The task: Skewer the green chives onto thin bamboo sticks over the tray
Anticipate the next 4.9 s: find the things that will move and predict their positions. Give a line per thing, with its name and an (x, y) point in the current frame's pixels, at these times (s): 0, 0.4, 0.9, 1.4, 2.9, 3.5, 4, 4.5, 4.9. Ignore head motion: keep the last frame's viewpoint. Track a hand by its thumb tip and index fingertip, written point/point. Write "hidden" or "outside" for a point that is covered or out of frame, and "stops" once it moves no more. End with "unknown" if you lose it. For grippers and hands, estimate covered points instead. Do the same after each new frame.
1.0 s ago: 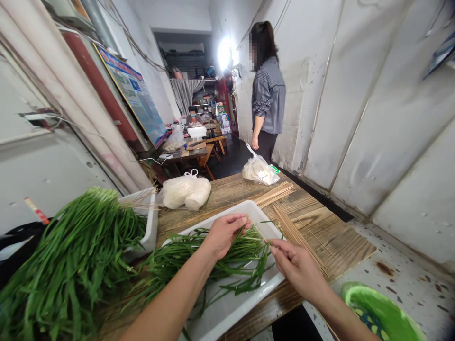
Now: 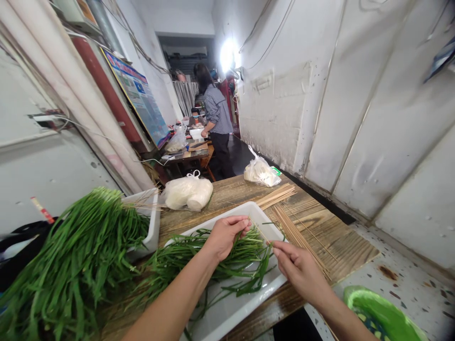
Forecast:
thin bamboo skewer: (264, 237) (266, 237) (271, 238) (270, 239) (265, 236) (266, 234) (272, 236) (278, 229) (275, 232)
small bunch of green chives: (247, 275) (248, 273) (251, 276) (250, 274) (248, 273) (248, 272) (251, 273) (256, 270) (253, 269)
left hand: (251, 221)/(250, 219) (252, 222)/(251, 218) (256, 232)/(262, 231) (256, 229)/(258, 232) (252, 220)/(251, 216) (253, 221)/(251, 216) (262, 231)/(261, 225) (251, 228)/(254, 225) (255, 234)/(257, 238)
right hand: (273, 250)/(263, 249) (274, 248)/(266, 252) (277, 248)/(269, 240) (276, 249)/(266, 243) (273, 248)/(263, 244) (274, 248)/(265, 242) (275, 242)/(268, 232) (282, 239)/(273, 237) (279, 241)/(271, 238)

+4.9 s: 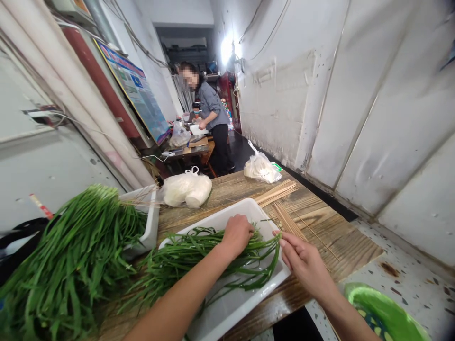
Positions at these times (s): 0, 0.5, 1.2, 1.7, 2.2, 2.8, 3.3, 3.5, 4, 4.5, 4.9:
left hand: (253, 231)/(255, 235) (256, 213)/(254, 210) (253, 212)/(251, 210) (253, 213)/(252, 210) (253, 213)/(252, 210) (253, 213)/(252, 210) (257, 216)/(256, 210) (271, 233)/(275, 228) (246, 229)/(247, 229) (248, 216)/(251, 212) (253, 214)/(253, 212)
right hand: (278, 239)/(269, 236) (274, 241)/(265, 240) (274, 242)/(266, 242) (274, 244)/(265, 240) (273, 243)/(265, 238) (273, 243)/(264, 239) (276, 240)/(268, 232) (280, 238)/(272, 226) (277, 241)/(271, 242) (275, 241)/(267, 242) (273, 243)/(269, 249)

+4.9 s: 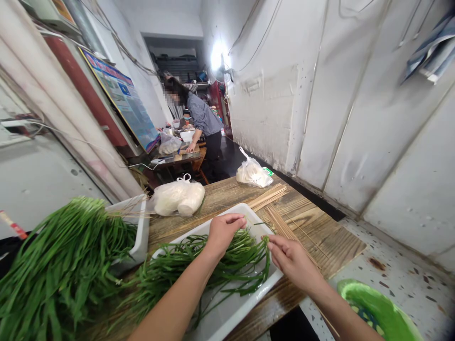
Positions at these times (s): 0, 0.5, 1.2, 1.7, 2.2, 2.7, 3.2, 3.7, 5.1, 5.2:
left hand: (247, 219)/(247, 217) (245, 219)/(245, 218) (245, 218)/(245, 217) (245, 218)/(245, 218) (249, 221)/(250, 218) (241, 231)/(245, 230) (231, 237)/(233, 239) (244, 220)/(245, 221) (246, 220)/(244, 216) (246, 220)/(244, 216)

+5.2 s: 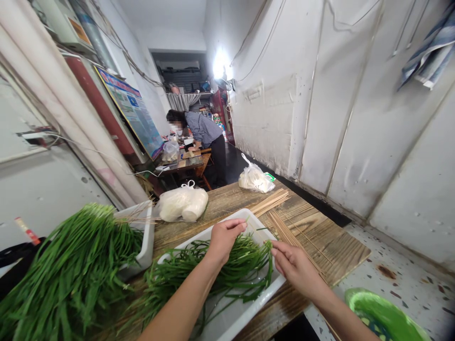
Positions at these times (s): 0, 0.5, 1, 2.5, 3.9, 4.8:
left hand: (248, 225)/(247, 221) (261, 240)/(265, 237) (238, 242)/(238, 244) (240, 235)/(245, 235) (249, 224)/(248, 223) (252, 225)/(249, 222)
right hand: (269, 250)/(265, 258) (273, 248)/(265, 240) (271, 250)/(264, 241) (271, 250)/(263, 242) (269, 251)/(261, 248) (271, 249)/(263, 243)

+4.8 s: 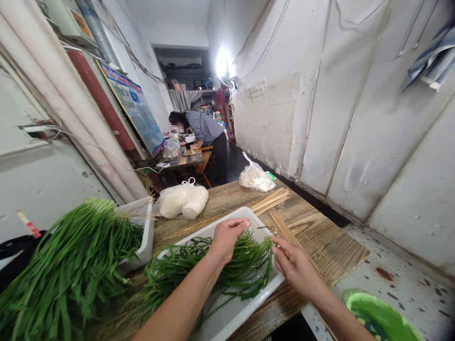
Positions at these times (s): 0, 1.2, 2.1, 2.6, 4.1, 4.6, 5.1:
left hand: (252, 224)/(249, 220) (249, 223)/(248, 218) (249, 223)/(248, 218) (251, 233)/(258, 231) (240, 225)/(242, 231) (246, 222)/(248, 218) (248, 224)/(250, 219)

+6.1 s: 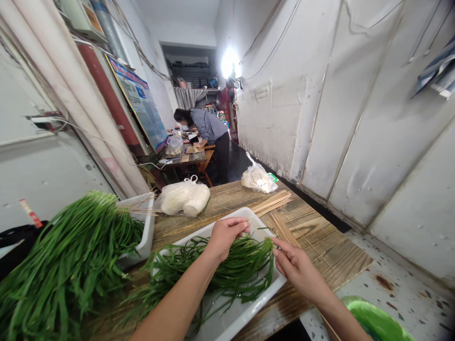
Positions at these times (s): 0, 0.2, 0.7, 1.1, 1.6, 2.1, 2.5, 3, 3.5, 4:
thin bamboo skewer: (267, 240) (268, 239) (267, 240) (268, 240) (268, 241) (269, 241) (273, 239) (289, 211) (284, 235) (300, 254)
small bunch of green chives: (243, 263) (243, 263) (243, 263) (243, 264) (243, 265) (244, 265) (244, 266) (243, 247) (236, 262) (254, 271)
left hand: (249, 223)/(248, 221) (250, 223)/(249, 221) (250, 223)/(249, 221) (249, 223)/(248, 220) (250, 223)/(249, 221) (251, 225)/(251, 222) (264, 241)/(268, 238) unknown
right hand: (272, 250)/(263, 241) (272, 249)/(263, 240) (273, 250)/(263, 239) (272, 250)/(263, 239) (272, 249)/(263, 240) (273, 249)/(264, 239) (275, 247)/(270, 234) (294, 225)/(286, 204) (291, 249)/(281, 225) (304, 268)/(294, 247)

